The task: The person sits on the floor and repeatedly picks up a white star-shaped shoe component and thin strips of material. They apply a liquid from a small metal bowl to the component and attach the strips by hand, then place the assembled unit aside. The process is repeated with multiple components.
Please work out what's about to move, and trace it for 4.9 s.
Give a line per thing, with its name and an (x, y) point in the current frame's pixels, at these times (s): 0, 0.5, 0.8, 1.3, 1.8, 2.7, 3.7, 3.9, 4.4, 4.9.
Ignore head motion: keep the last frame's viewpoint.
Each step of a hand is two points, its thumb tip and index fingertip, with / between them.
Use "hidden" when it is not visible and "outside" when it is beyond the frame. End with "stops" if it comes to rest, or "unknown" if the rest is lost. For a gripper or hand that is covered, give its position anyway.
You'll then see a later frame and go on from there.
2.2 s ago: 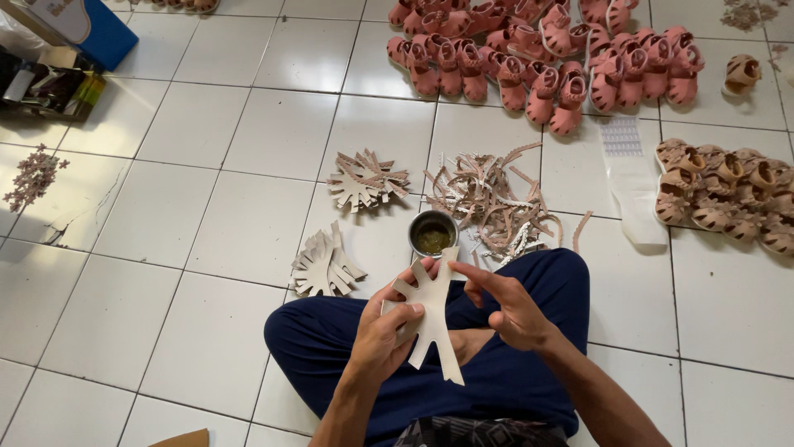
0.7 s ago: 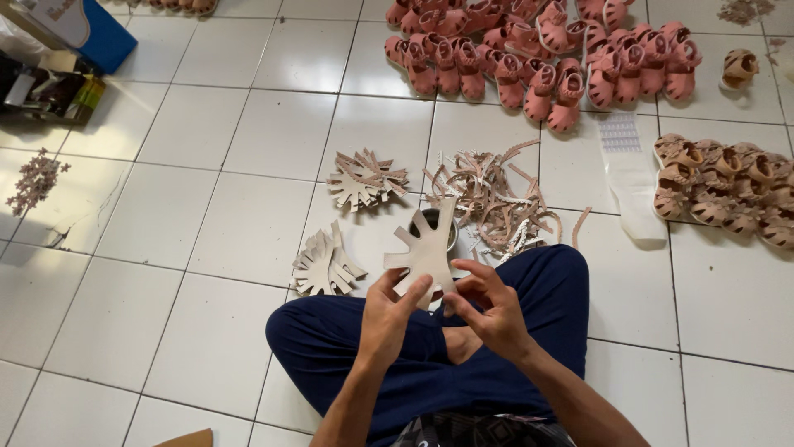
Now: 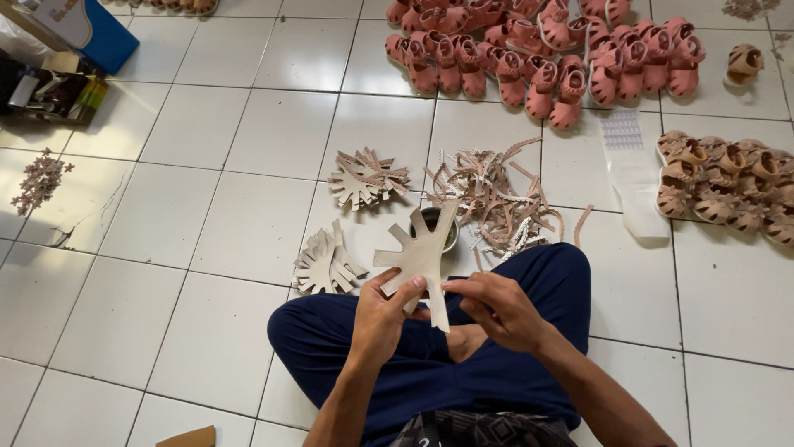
white star-shaped shoe component: (422, 260) (417, 252) (419, 242) (417, 245) (417, 243) (400, 228) (397, 271) (400, 272) (402, 273) (406, 279)
left hand: (419, 279)/(422, 270) (414, 274)/(412, 262) (425, 271)/(433, 262) (419, 274)/(427, 269) (419, 274)/(426, 267) (404, 260)/(409, 251) (386, 266)/(390, 261) (387, 268)/(388, 262) (388, 263)/(393, 267) (392, 265)/(396, 256)
right hand: (458, 304)/(445, 281) (458, 308)/(443, 288) (446, 299)/(450, 261) (454, 305)/(446, 288) (449, 312)/(435, 284) (455, 312)/(441, 300) (497, 199)/(505, 161) (499, 200)/(518, 165) (466, 248)/(505, 201) (482, 203)/(516, 167)

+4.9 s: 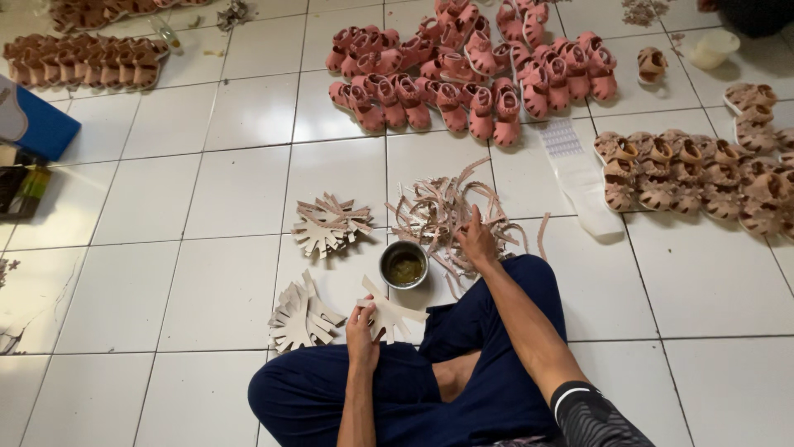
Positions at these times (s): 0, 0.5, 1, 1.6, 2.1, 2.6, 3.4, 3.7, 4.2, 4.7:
white star-shaped shoe component: (388, 313) (390, 314) (399, 320) (422, 321) (431, 328) (434, 332) (429, 325) (426, 316) (420, 310) (418, 302)
thin pinkish trim strip: hidden (486, 233) (498, 231) (515, 267) (472, 320) (431, 301) (427, 301) (423, 293) (414, 287) (416, 281)
left hand: (372, 301)/(374, 291) (373, 299)/(377, 288) (376, 300)/(382, 292) (399, 287)/(409, 283) (409, 292)/(409, 274) (416, 291)/(418, 276) (409, 285)/(410, 275) (400, 280)/(400, 269) (392, 274)/(391, 263) (404, 277)/(404, 265)
right hand: (448, 224)/(473, 185) (468, 223)/(513, 196) (491, 229)/(532, 189) (507, 248)/(535, 201) (457, 301)/(467, 246) (440, 320)/(444, 260) (440, 317)/(449, 262) (437, 307)/(448, 252) (430, 298)/(431, 253) (426, 290)/(426, 246)

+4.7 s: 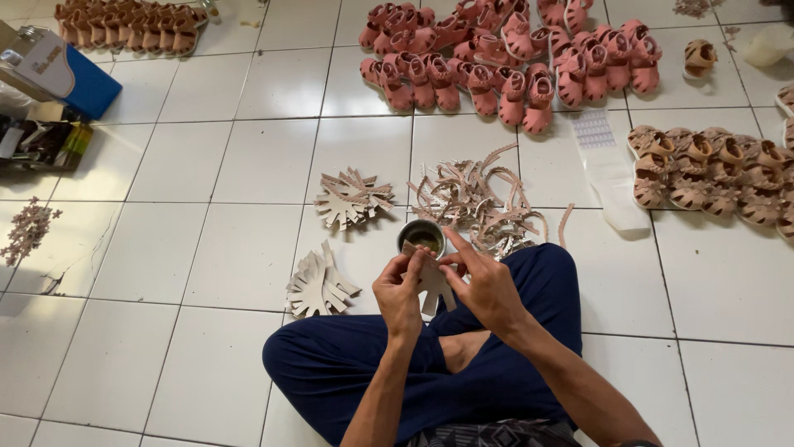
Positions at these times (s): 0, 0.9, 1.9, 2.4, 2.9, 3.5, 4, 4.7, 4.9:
left hand: (420, 256)/(421, 244) (419, 266)/(407, 249) (427, 267)/(412, 250) (424, 265)/(405, 247) (423, 258)/(407, 237) (417, 256)/(414, 240) (394, 248)/(401, 237) (430, 265)/(420, 248) (428, 267)/(420, 253)
right hand: (441, 270)/(445, 226) (466, 249)/(488, 203) (449, 261)/(472, 212) (464, 248)/(483, 210) (455, 259)/(475, 220) (460, 261)/(479, 226) (462, 261)/(481, 225) (449, 256)/(464, 220) (448, 253)/(460, 221)

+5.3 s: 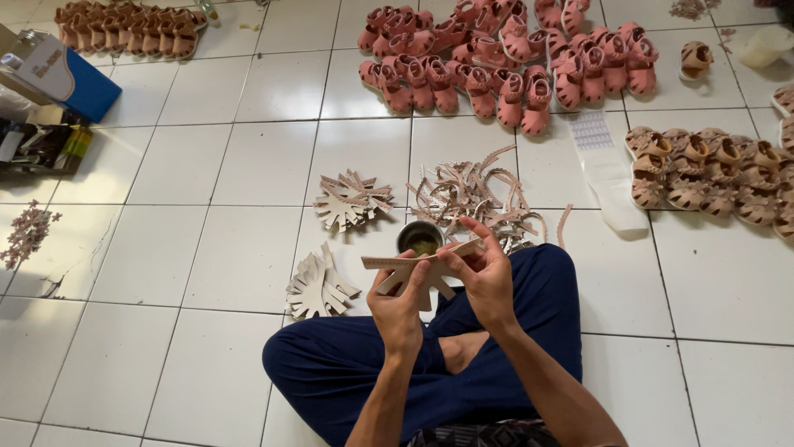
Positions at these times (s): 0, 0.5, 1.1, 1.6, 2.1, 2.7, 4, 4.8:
white star-shaped shoe component: (428, 272) (426, 273) (426, 273) (431, 272) (433, 272) (431, 273) (421, 277) (345, 210)
thin pinkish trim strip: (424, 258) (421, 259) (421, 261) (429, 259) (434, 257) (434, 258) (418, 263) (352, 201)
left hand: (421, 266)/(410, 251) (420, 267)/(408, 257) (421, 270)/(407, 254) (422, 266)/(400, 241) (411, 259)/(411, 248) (399, 252)/(406, 244) (415, 269)/(404, 256) (348, 240)/(337, 239)
right hand: (446, 254)/(464, 219) (454, 247)/(466, 218) (444, 260)/(457, 222) (444, 260)/(457, 225) (451, 260)/(465, 227) (452, 259)/(466, 229) (461, 252)/(471, 226) (447, 237)/(457, 217)

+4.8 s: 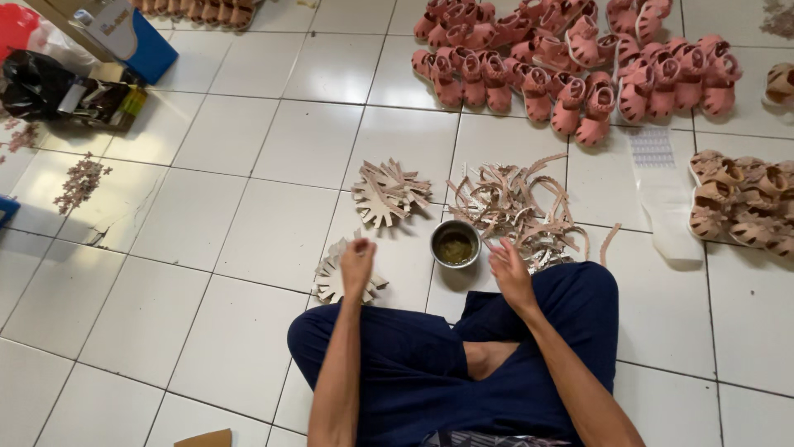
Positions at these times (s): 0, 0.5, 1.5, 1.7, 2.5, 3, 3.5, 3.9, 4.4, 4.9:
small metal bowl: (455, 245) (455, 243) (439, 236) (435, 230) (441, 233) (438, 230) (438, 240) (441, 245) stops
left hand: (378, 231)/(368, 228) (453, 269)/(428, 237) (443, 272)/(421, 236) (443, 267)/(414, 231) (461, 270)/(418, 240) (459, 260)/(415, 237) (462, 255)/(417, 226) (429, 263)/(404, 236) (340, 279)/(326, 271) (359, 285)/(329, 268)
right hand: (482, 241)/(494, 222) (490, 233)/(486, 208) (471, 253)/(474, 230) (467, 261)/(467, 240) (487, 246)/(477, 237) (470, 261)/(471, 241) (509, 264)/(503, 257) (493, 261)/(497, 258) (470, 259)/(479, 245) (446, 220)/(458, 204)

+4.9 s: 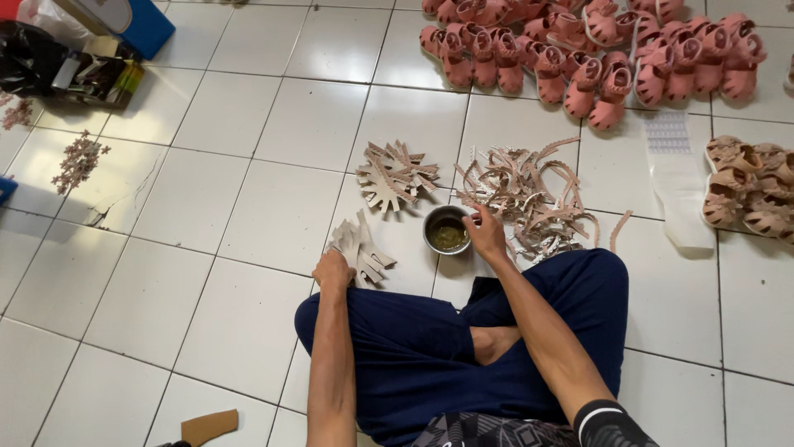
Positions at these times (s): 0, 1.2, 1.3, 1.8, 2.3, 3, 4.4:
white star-shaped shoe component: (355, 251) (445, 294) (427, 293) (427, 284) (425, 280) (446, 310) (455, 327)
left hand: (363, 270)/(333, 252) (439, 271)/(446, 261) (418, 268)/(421, 250) (423, 277)/(422, 256) (414, 275)/(415, 251) (438, 296)/(444, 256) (445, 312)/(450, 263)
right hand: (453, 205)/(465, 188) (434, 274)/(456, 236) (434, 267)/(464, 223) (429, 251)/(449, 223) (446, 273)/(459, 246) (531, 293)/(477, 249) (521, 324)/(476, 270)

